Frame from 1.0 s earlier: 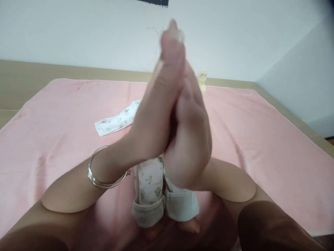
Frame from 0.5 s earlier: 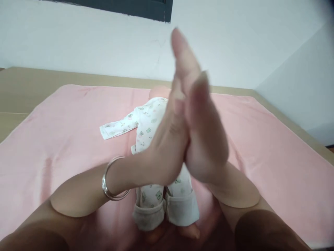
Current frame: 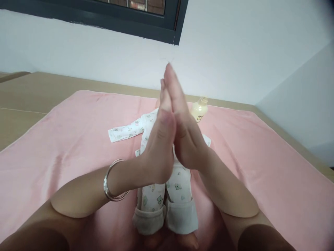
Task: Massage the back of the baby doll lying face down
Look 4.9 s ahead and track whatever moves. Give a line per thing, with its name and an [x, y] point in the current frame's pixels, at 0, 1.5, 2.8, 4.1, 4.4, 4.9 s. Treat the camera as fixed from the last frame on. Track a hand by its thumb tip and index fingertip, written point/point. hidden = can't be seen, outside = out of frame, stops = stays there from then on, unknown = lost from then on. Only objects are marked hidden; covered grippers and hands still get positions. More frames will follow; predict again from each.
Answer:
right hand: [169, 108]/[152, 64] [163, 121]/[163, 112] [167, 116]/[168, 113] [167, 117]/[169, 112] [164, 123]/[166, 115] [164, 121]/[165, 113]

